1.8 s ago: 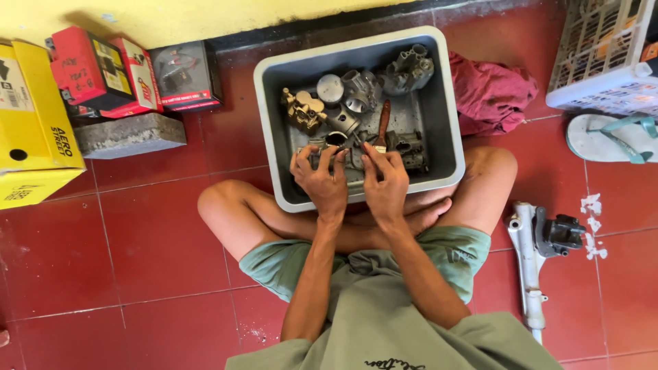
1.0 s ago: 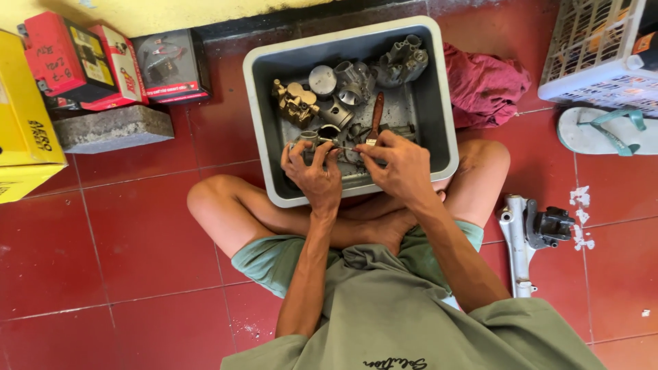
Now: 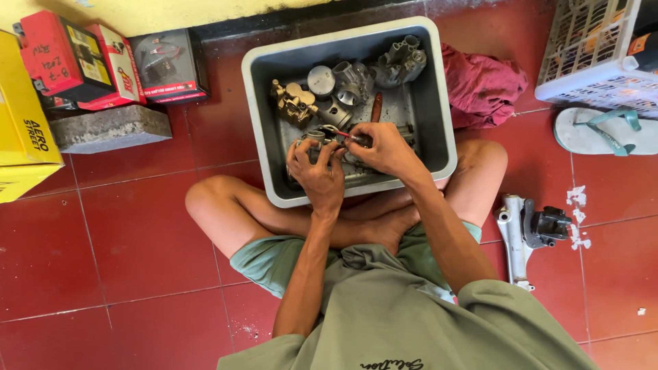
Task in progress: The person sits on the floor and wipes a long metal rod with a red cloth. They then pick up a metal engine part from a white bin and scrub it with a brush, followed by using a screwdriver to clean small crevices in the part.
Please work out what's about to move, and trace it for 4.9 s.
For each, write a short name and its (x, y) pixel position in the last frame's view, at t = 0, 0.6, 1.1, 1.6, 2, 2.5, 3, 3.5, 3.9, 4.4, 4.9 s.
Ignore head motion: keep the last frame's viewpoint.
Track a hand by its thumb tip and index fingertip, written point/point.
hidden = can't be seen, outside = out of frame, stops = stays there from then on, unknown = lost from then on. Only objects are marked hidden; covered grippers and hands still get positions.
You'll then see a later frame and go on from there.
grey metal carburetor body: (318, 144) (317, 145) (317, 145) (319, 147) (330, 146) (339, 148) (328, 143) (326, 144) (324, 145) (319, 146) (311, 144)
small screwdriver with dark handle: (355, 138) (367, 135) (365, 150) (362, 149) (371, 156) (378, 164) (383, 147) (366, 155) (363, 155) (371, 167) (379, 179)
left hand: (345, 147)/(337, 147) (346, 148)/(340, 149) (344, 147)/(336, 146) (350, 148)/(339, 150) (362, 160)/(351, 161) (369, 168)/(362, 166) (358, 154)/(352, 154) (355, 153)/(348, 154) (354, 154)/(347, 159) (346, 150)/(344, 151) (338, 145)/(332, 147)
right hand: (349, 142)/(351, 143) (361, 142)/(365, 140) (372, 151)/(362, 145) (376, 150)/(370, 150) (385, 146)/(389, 154) (386, 156)/(393, 157) (393, 154)/(382, 146) (390, 156)/(368, 153) (382, 155)/(368, 156) (383, 139)/(389, 148) (368, 162)/(359, 151)

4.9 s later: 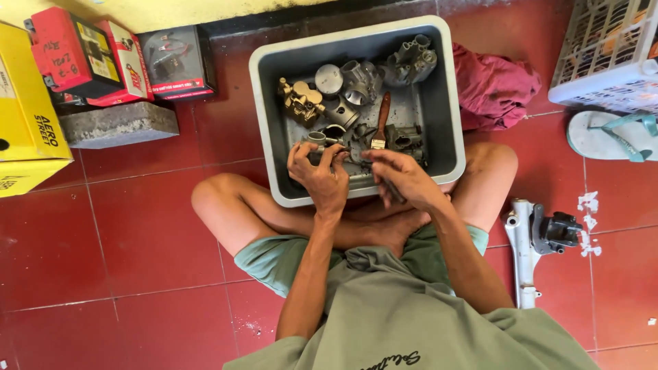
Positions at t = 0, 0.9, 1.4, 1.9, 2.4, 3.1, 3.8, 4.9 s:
small screwdriver with dark handle: (387, 184) (387, 173) (379, 161) (371, 149) (360, 142) (372, 151) (368, 157) (380, 144)
right hand: (376, 166)/(368, 155) (379, 167)/(363, 159) (371, 161)/(373, 136) (354, 148)/(358, 153) (354, 156)/(362, 157) (355, 160)/(357, 153) (354, 169)/(360, 162) (370, 143)/(372, 138)

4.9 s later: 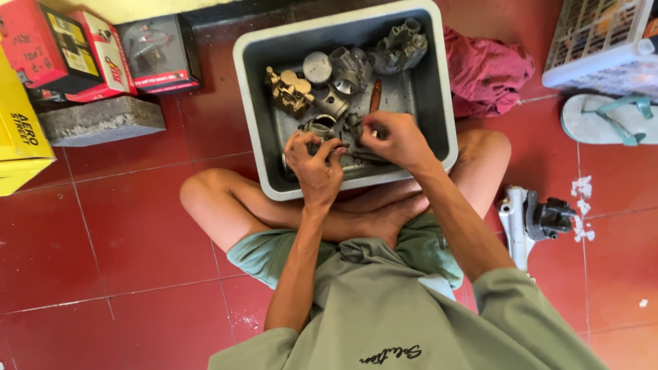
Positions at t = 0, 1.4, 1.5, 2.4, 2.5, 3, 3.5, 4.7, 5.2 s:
grey metal carburetor body: (318, 139) (308, 145) (307, 146) (313, 142) (312, 140) (312, 140) (312, 140) (342, 124) (358, 122)
small screwdriver with dark handle: (373, 133) (341, 144) (340, 144) (375, 138) (380, 140) (402, 138) (412, 147) (419, 136) (408, 149)
left hand: (347, 147)/(338, 147) (340, 144)/(334, 147) (336, 143)/(330, 145) (335, 141)/(328, 143) (335, 141)/(327, 142) (332, 137)/(324, 140) (334, 136)/(327, 138) (338, 127)/(349, 129) (376, 155)/(380, 147)
right hand: (363, 132)/(365, 126) (365, 166)/(344, 145) (355, 169)/(340, 143) (372, 136)/(367, 136) (381, 132)/(374, 136) (412, 120)/(386, 118) (424, 131)/(398, 134) (417, 154)/(420, 145) (393, 160)/(409, 147)

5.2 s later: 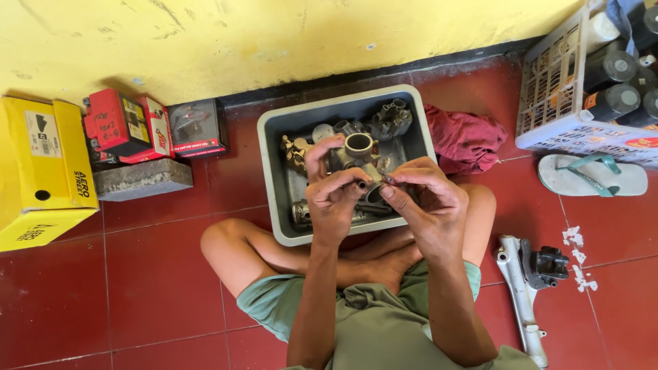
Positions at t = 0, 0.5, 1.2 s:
small screwdriver with dark handle: (393, 182) (390, 180) (403, 172)
left hand: (368, 184)/(372, 181) (369, 193)/(370, 186) (349, 167)/(360, 173)
right hand: (382, 191)/(393, 180) (382, 189)/(392, 180) (403, 177)/(396, 170)

